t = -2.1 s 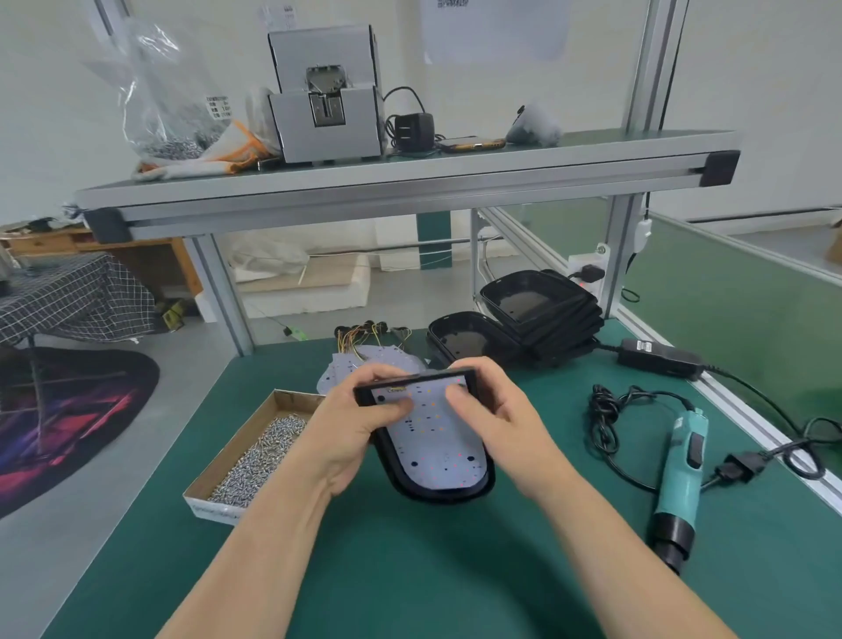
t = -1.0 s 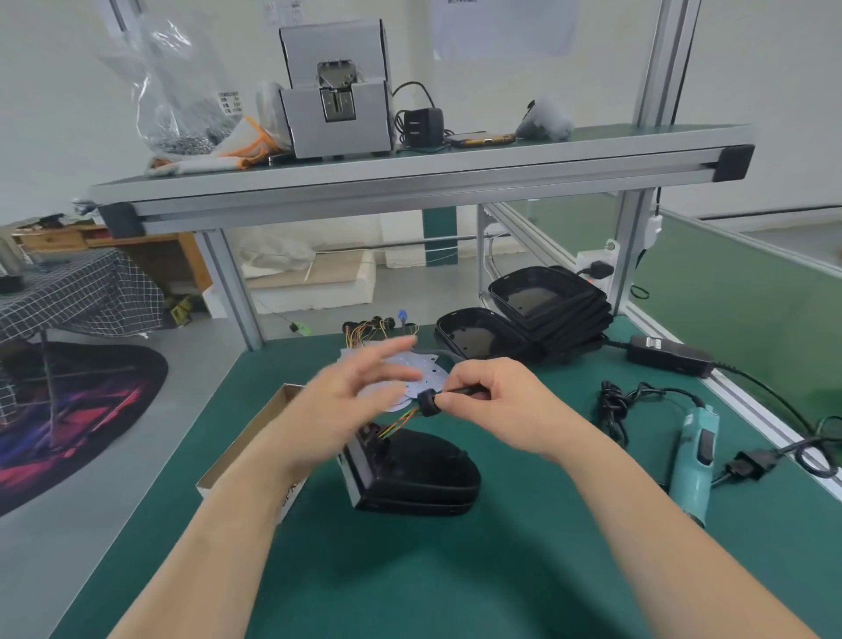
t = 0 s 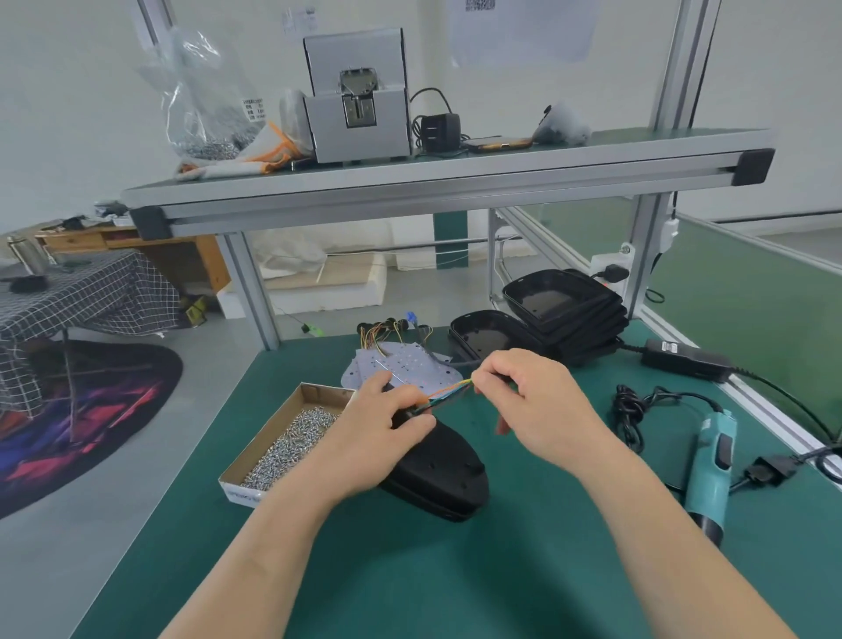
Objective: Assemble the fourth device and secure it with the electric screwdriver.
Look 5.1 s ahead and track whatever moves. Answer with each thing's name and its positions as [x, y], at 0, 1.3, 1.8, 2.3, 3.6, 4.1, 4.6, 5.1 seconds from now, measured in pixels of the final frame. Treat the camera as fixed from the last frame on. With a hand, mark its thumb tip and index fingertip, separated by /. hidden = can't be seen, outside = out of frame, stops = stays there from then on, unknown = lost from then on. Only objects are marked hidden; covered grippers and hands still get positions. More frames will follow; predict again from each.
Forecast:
black lamp housing with white LED board: [432, 468] [424, 422] [414, 428] [420, 424] [490, 473] [482, 493] [485, 491] [479, 501]
right hand: [477, 374]/[482, 400] [476, 365]/[474, 384] [455, 377]/[449, 368] [465, 383]/[451, 344] [483, 412]/[484, 396] [479, 430]/[476, 423] [508, 441]/[494, 413] [506, 440]/[501, 393]

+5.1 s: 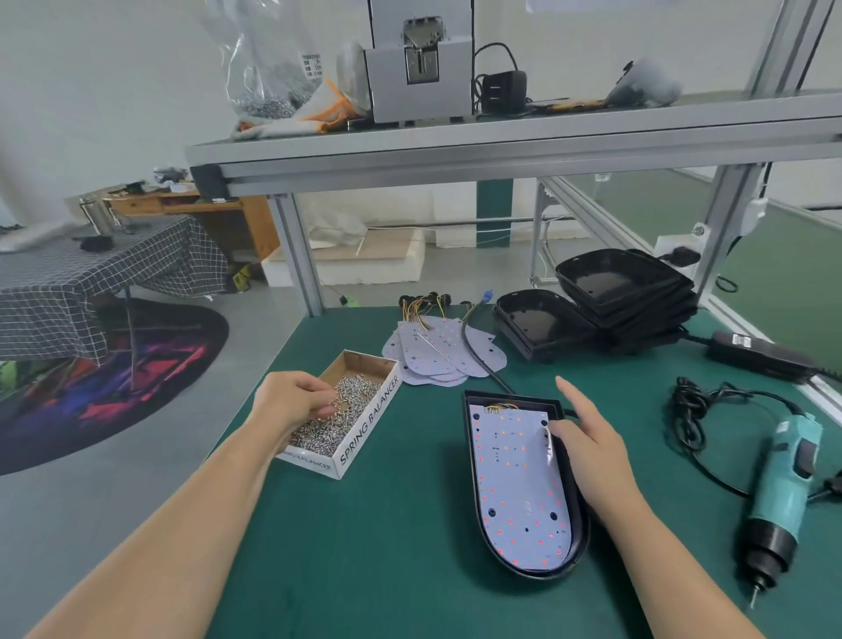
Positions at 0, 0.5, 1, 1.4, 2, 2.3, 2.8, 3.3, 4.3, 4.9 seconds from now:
black lamp housing with white LED board: [524, 482] [505, 484] stops
teal electric screwdriver: [783, 494] [783, 494] [783, 494] [807, 484] [600, 371] [612, 375] [617, 333] [634, 327] [632, 330] [650, 309]
left hand: [333, 401]/[332, 396] [329, 403]/[339, 397] [329, 406]/[330, 411] [363, 364]/[365, 359] [471, 400]/[480, 398] [489, 416]/[497, 404] [494, 413]/[495, 401] [497, 409]/[493, 398] [489, 408]/[490, 388] [499, 444]/[438, 455]
right hand: [552, 424]/[551, 375] [533, 422]/[551, 383] [748, 439]/[799, 453] [758, 461]/[778, 480] [628, 324]/[581, 331] [621, 325]/[590, 327] [596, 289]/[606, 301] [609, 286]/[620, 301] [610, 290]/[622, 303] [606, 281]/[622, 296]

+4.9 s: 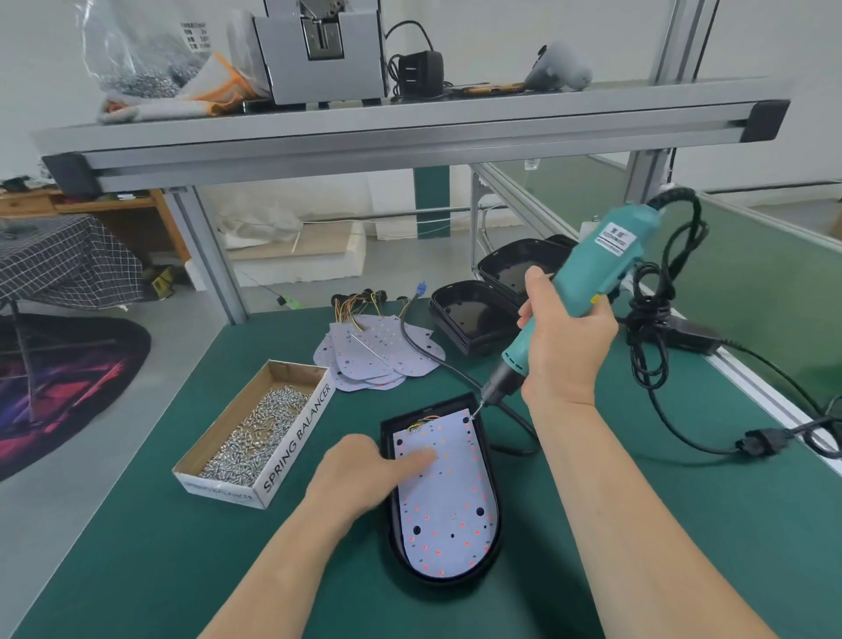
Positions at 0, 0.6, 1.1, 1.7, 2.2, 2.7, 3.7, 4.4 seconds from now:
black lamp housing with white LED board: [442, 490] [461, 492] [462, 492] [463, 491] [460, 490] [445, 488] [454, 502] [454, 502]
teal electric screwdriver: [572, 300] [545, 317] [546, 323] [539, 326] [546, 326] [588, 344] [565, 354] [550, 357]
left hand: [436, 449]/[374, 468] [448, 462]/[444, 455] [448, 459]/[443, 453] [449, 458]/[443, 453] [450, 459]/[441, 452] [407, 438]/[376, 462] [409, 471]/[433, 467] [406, 461]/[418, 457]
right hand: [531, 272]/[547, 286] [506, 298]/[522, 321] [507, 302]/[523, 322] [499, 308]/[516, 328] [498, 306]/[510, 318] [569, 308]/[572, 319] [544, 311]/[550, 327] [529, 314]/[533, 331]

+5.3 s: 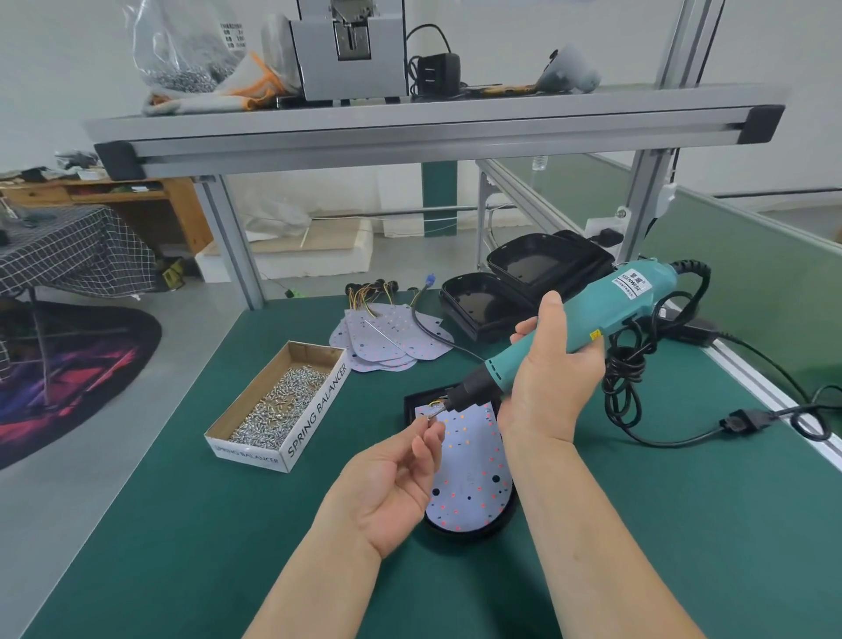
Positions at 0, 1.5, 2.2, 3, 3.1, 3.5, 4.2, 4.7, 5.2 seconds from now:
teal electric screwdriver: [566, 332] [569, 349] [566, 354] [541, 361] [539, 361] [527, 362] [601, 342] [592, 318] [596, 311]
left hand: [434, 427]/[443, 426] [430, 424]/[444, 436] [456, 453]/[395, 448] [456, 452]/[449, 445] [457, 452]/[450, 446] [458, 453]/[452, 443] [392, 412]/[380, 427] [431, 394]/[433, 403] [449, 425]/[460, 414]
right hand: [548, 294]/[548, 314] [553, 313]/[556, 326] [535, 326]/[545, 344] [507, 345]/[520, 369] [504, 348]/[519, 372] [487, 356]/[514, 378] [569, 308]/[578, 323] [574, 281]/[578, 299] [577, 274]/[580, 290]

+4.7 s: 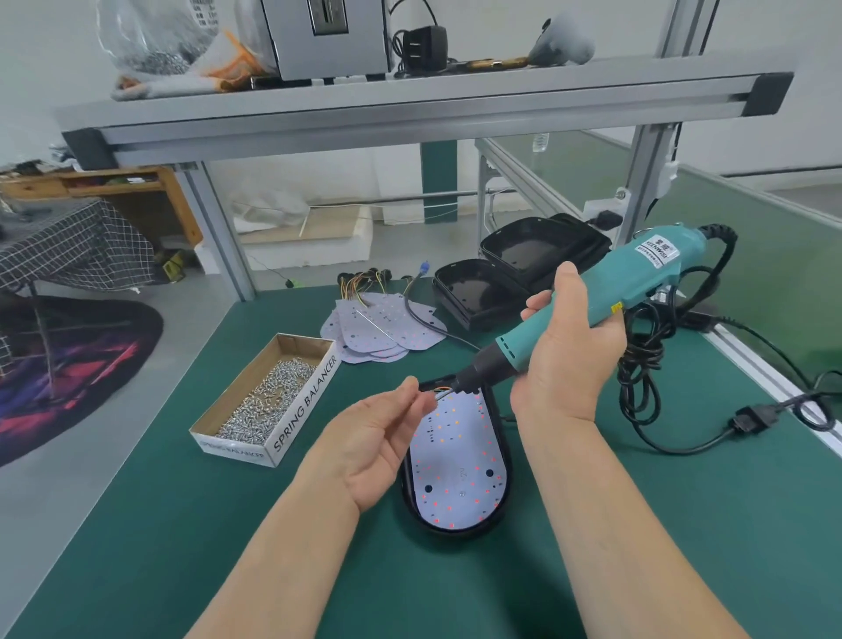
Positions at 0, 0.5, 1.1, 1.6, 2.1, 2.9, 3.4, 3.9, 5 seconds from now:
teal electric screwdriver: [581, 306] [586, 299] [581, 307] [582, 309] [563, 335] [559, 317] [499, 287] [474, 291] [442, 291]
left hand: [416, 387]/[419, 396] [434, 419]/[446, 407] [439, 414]/[452, 398] [446, 411]/[451, 393] [427, 398]/[444, 377] [411, 411]/[373, 399] [445, 440]/[442, 430] stops
right hand: [562, 267]/[567, 286] [566, 260]/[569, 277] [556, 270]/[562, 287] [559, 270]/[562, 287] [553, 298]/[550, 308] [545, 282]/[546, 294] [470, 263]/[480, 277] [442, 277]/[456, 292] [413, 287]/[432, 302]

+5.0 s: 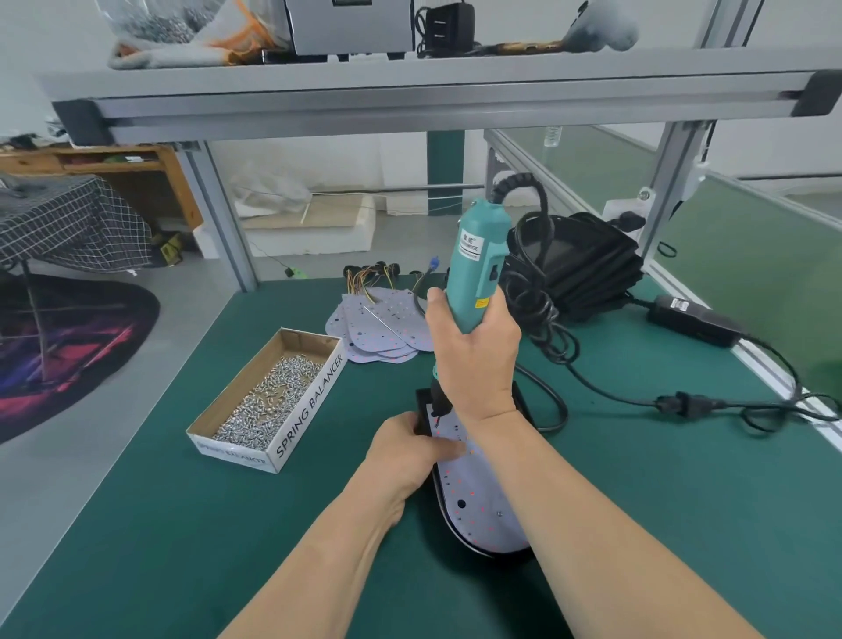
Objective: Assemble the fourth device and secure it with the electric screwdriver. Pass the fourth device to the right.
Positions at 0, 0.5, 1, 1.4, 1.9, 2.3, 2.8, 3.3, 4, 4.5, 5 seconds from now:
black lamp housing with white LED board: [474, 480] [479, 464] [425, 430] [421, 416] [407, 376] [431, 392] [424, 334] [505, 335] hidden hidden hidden
teal electric screwdriver: [468, 296] [548, 236] [590, 384] [574, 388] stops
left hand: [460, 451]/[456, 435] [449, 445]/[450, 430] [394, 397]/[397, 409] [386, 390]/[399, 405] [383, 349]/[411, 360] [422, 329]/[447, 343] [405, 273]/[423, 277] [411, 292]/[406, 291] unknown
right hand: [433, 288]/[454, 306] [501, 225]/[524, 248] [585, 346]/[607, 367] [518, 348]/[537, 339] [490, 388]/[481, 381] [486, 381]/[471, 374] [462, 299]/[448, 298] [520, 328]/[515, 316] unknown

